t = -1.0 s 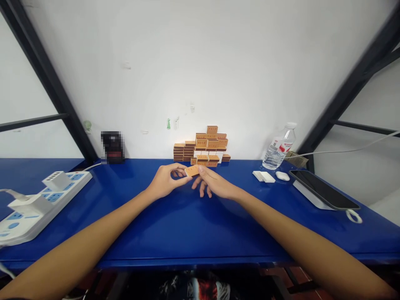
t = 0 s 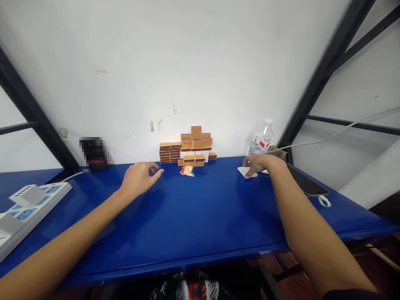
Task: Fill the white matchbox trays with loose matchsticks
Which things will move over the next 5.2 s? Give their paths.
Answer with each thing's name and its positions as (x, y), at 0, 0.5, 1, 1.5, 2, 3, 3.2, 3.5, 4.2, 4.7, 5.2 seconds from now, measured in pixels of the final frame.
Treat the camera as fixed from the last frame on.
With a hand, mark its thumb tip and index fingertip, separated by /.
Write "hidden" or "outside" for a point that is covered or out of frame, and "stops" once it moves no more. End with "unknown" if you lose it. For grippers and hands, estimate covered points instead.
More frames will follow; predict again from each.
white matchbox tray: (252, 172) (195, 183) (179, 195) (178, 194) (174, 193) (174, 193) stops
white matchbox tray: (242, 171) (242, 171) (240, 171) (203, 185) stops
bunch of red-tipped matchsticks: (187, 172) (187, 172) (187, 172) (187, 172) (187, 172) (185, 173) (186, 173) (186, 173) (178, 189) stops
left hand: (162, 170)/(158, 172) (175, 192)/(176, 181) (179, 201)/(179, 192) (179, 201)/(178, 193) (176, 199)/(175, 192) (176, 198)/(174, 192) (175, 198)/(174, 192) (175, 198)/(174, 192) (175, 197)/(173, 192) (175, 197)/(174, 191) (174, 194)/(171, 188)
right hand: (243, 177)/(244, 167) (198, 191)/(194, 180) (239, 171)/(246, 173) (207, 175)/(208, 175) (187, 177)/(189, 174) (191, 177)/(190, 177) (192, 177)/(192, 176) (194, 176)/(193, 176) (180, 191)/(182, 188) (187, 191)/(187, 186) (187, 193)/(190, 196)

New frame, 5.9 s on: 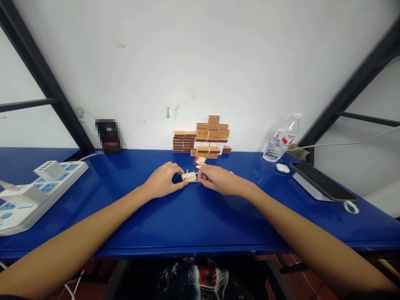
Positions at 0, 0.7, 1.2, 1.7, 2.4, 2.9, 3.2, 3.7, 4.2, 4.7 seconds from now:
left hand: (188, 183)/(185, 177) (189, 186)/(187, 180) (191, 185)/(189, 180) (191, 187)/(191, 178) (191, 185)/(193, 171) (191, 188)/(188, 177) stops
right hand: (201, 179)/(202, 181) (199, 176)/(200, 179) (198, 179)/(198, 182) (196, 179)/(196, 181) (192, 169)/(195, 171) (190, 169)/(195, 170) (189, 173)/(193, 173) (195, 179)/(194, 180) stops

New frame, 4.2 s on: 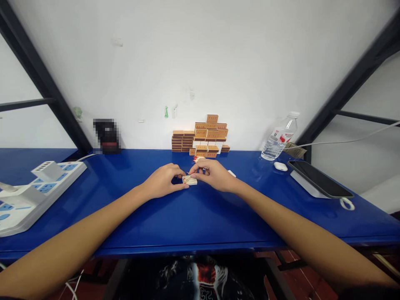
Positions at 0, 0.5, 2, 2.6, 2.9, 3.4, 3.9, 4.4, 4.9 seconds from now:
white matchbox tray: (190, 181) (191, 181) (191, 182) (190, 182) (190, 182) (192, 184) (193, 186) stops
left hand: (189, 187)/(186, 180) (188, 186)/(187, 180) (190, 189)/(191, 176) (189, 189)/(190, 180) (190, 188)/(189, 180) (191, 190)/(190, 182) (191, 192)/(190, 185) stops
right hand: (191, 176)/(190, 177) (193, 178)/(190, 180) (191, 173)/(192, 171) (198, 179)/(199, 181) (196, 180)/(196, 183) (194, 182)/(195, 183) (195, 187)/(195, 186) stops

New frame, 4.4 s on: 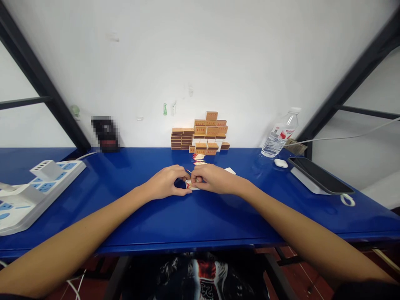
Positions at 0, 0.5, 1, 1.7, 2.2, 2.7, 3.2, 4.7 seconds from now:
left hand: (192, 191)/(188, 185) (192, 192)/(188, 185) (191, 192)/(193, 176) (191, 191)/(196, 167) (190, 190)/(191, 179) (186, 186)/(187, 181) (185, 186)/(185, 181) (189, 188)/(187, 182)
right hand: (193, 186)/(194, 186) (192, 186)/(193, 186) (192, 185)/(192, 185) (192, 182)/(194, 183) (197, 181)/(195, 184) (196, 177)/(196, 179) (195, 169)/(198, 171) (203, 167)/(206, 168)

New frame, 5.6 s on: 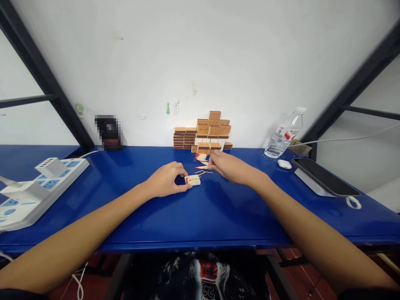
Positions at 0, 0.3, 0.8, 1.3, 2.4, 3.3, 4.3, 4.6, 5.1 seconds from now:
right hand: (210, 166)/(211, 167) (201, 174)/(204, 176) (201, 176)/(203, 176) (200, 178)/(202, 180) (197, 177)/(198, 178) (196, 176)/(196, 178) (194, 175)/(195, 178) (207, 166)/(207, 165) (199, 172)/(199, 172)

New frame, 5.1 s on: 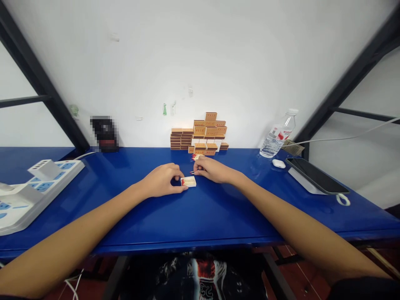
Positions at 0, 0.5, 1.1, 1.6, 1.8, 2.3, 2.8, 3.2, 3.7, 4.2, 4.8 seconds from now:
right hand: (196, 173)/(196, 173) (193, 171)/(195, 172) (193, 172)/(196, 173) (188, 176)/(189, 178) (196, 166)/(197, 169) (195, 173)/(197, 174) (201, 168)/(202, 168) (199, 167)/(195, 165) (190, 168)/(190, 167) (191, 168)/(192, 170) (203, 165)/(207, 164)

